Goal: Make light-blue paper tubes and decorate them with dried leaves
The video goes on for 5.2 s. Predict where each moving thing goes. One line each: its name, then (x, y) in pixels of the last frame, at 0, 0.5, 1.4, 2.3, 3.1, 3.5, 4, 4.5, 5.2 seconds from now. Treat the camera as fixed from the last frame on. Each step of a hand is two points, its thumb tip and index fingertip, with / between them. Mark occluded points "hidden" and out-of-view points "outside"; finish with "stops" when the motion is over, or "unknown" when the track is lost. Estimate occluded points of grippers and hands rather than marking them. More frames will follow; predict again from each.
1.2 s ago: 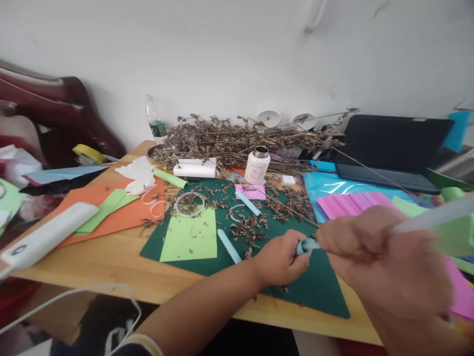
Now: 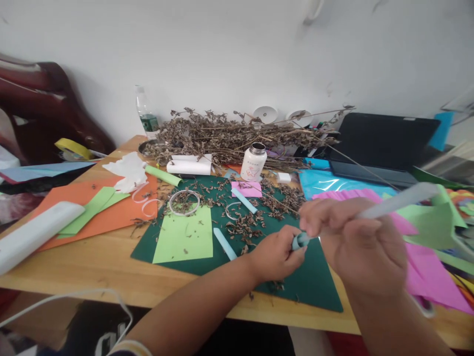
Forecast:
light-blue paper tube: (298, 241) (297, 243) (299, 242) (302, 245) (299, 243) (299, 243) (300, 243) (302, 240) (219, 182)
long translucent glue stick: (355, 216) (367, 221) (367, 225) (395, 259) (355, 224) (348, 228) (359, 223) (365, 221) (281, 236)
left hand: (304, 251)/(302, 240) (305, 251)/(302, 242) (305, 251)/(304, 243) (308, 256)/(310, 244) (305, 253)/(306, 243) (306, 253)/(307, 239) (307, 254)/(307, 241) (307, 249)/(302, 244) (223, 191)/(221, 186)
right hand: (382, 219)/(352, 228) (387, 225)/(348, 230) (387, 233)/(350, 242) (356, 249)/(323, 256) (367, 230)/(331, 241) (347, 234)/(309, 237) unknown

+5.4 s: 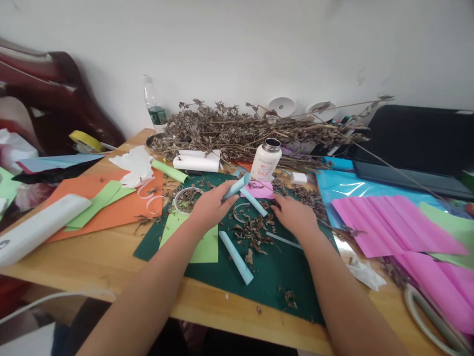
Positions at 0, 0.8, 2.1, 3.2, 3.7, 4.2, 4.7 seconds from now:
light-blue paper tube: (236, 188) (247, 205) (247, 215) stops
pinch of dried leaves: hidden (280, 204) (265, 214) (265, 212) (266, 213) hidden hidden
left hand: (236, 196)/(237, 184) (242, 211)/(248, 198) (245, 224)/(253, 220) (243, 223)/(248, 222) stops
right hand: (275, 205)/(274, 196) (276, 203)/(269, 199) (272, 216)/(264, 213) (274, 216)/(268, 211) (269, 218)/(272, 218) (267, 224)/(260, 220) (269, 222)/(260, 217)

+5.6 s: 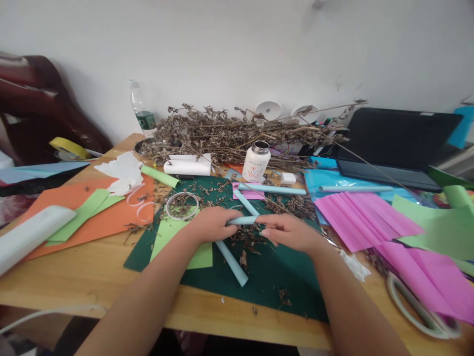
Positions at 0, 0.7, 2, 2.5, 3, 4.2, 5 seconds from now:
light-blue paper tube: (241, 221) (244, 213) (241, 209) (241, 210) (242, 212) (243, 216) (244, 218)
pinch of dried leaves: hidden hidden (292, 207) (289, 206) (267, 204) (254, 216) (258, 215)
left hand: (234, 227)/(239, 225) (241, 217)/(240, 211) (237, 212)/(234, 212) (237, 213)/(234, 213) (240, 216)/(229, 224) (239, 219)/(234, 218) (243, 219)/(237, 220)
right hand: (259, 234)/(248, 223) (256, 229)/(246, 216) (294, 203)/(294, 201) (292, 203)/(290, 202) (269, 207)/(267, 203) (260, 220)/(254, 216) (264, 217)/(261, 216)

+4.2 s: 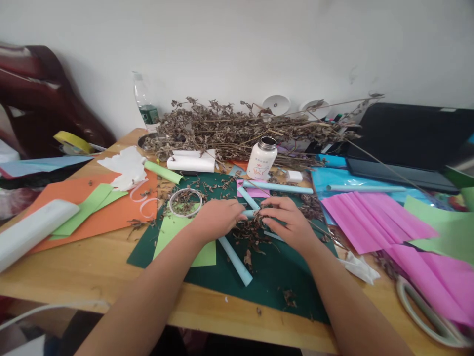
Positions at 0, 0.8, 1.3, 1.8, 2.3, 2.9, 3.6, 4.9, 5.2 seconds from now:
light-blue paper tube: (248, 214) (249, 216) (250, 215) (252, 218) (253, 218) (255, 219) (253, 218) (255, 220) (255, 214)
left hand: (244, 217)/(238, 216) (247, 218)/(241, 218) (246, 217)/(240, 217) (250, 220)/(241, 220) (249, 219)/(243, 219) (251, 220)/(245, 220) (250, 221)/(245, 220) (252, 224)/(246, 221) (248, 217)/(244, 215)
right hand: (265, 219)/(259, 214) (269, 215)/(267, 215) (268, 225)/(257, 217) (265, 222)/(260, 217) (272, 222)/(264, 220) (278, 213)/(272, 207) (265, 219)/(264, 215) (270, 237)/(259, 231) (300, 201)/(286, 201)

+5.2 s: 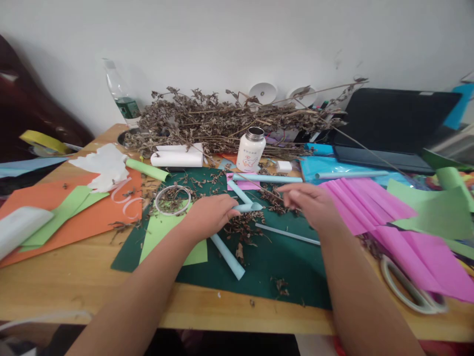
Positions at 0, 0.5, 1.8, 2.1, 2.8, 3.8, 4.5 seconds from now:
light-blue paper tube: (245, 208) (240, 203) (234, 191) (245, 207) (250, 217) (244, 209) (243, 208)
pinch of dried leaves: hidden (271, 200) (269, 195) (266, 194) (257, 207) stops
left hand: (238, 211)/(235, 210) (233, 206)/(230, 205) (228, 198)/(227, 198) (236, 209)/(239, 206) (243, 218)/(241, 217) (237, 210)/(236, 210) (236, 211)/(236, 209)
right hand: (289, 192)/(276, 192) (273, 204)/(268, 198) (274, 198)/(272, 198) (268, 196)/(268, 193) (260, 203)/(260, 201) (261, 215)/(250, 209) (262, 207)/(259, 199)

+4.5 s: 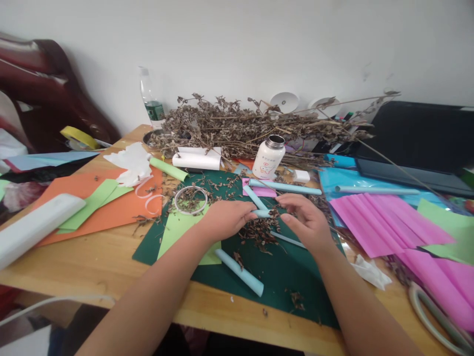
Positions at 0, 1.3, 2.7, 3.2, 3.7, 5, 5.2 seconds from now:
right hand: (282, 215)/(279, 206) (286, 225)/(275, 216) (278, 224)/(267, 216) (278, 225)/(266, 216) (281, 233)/(268, 224) (277, 230)/(263, 217) (279, 228)/(264, 216)

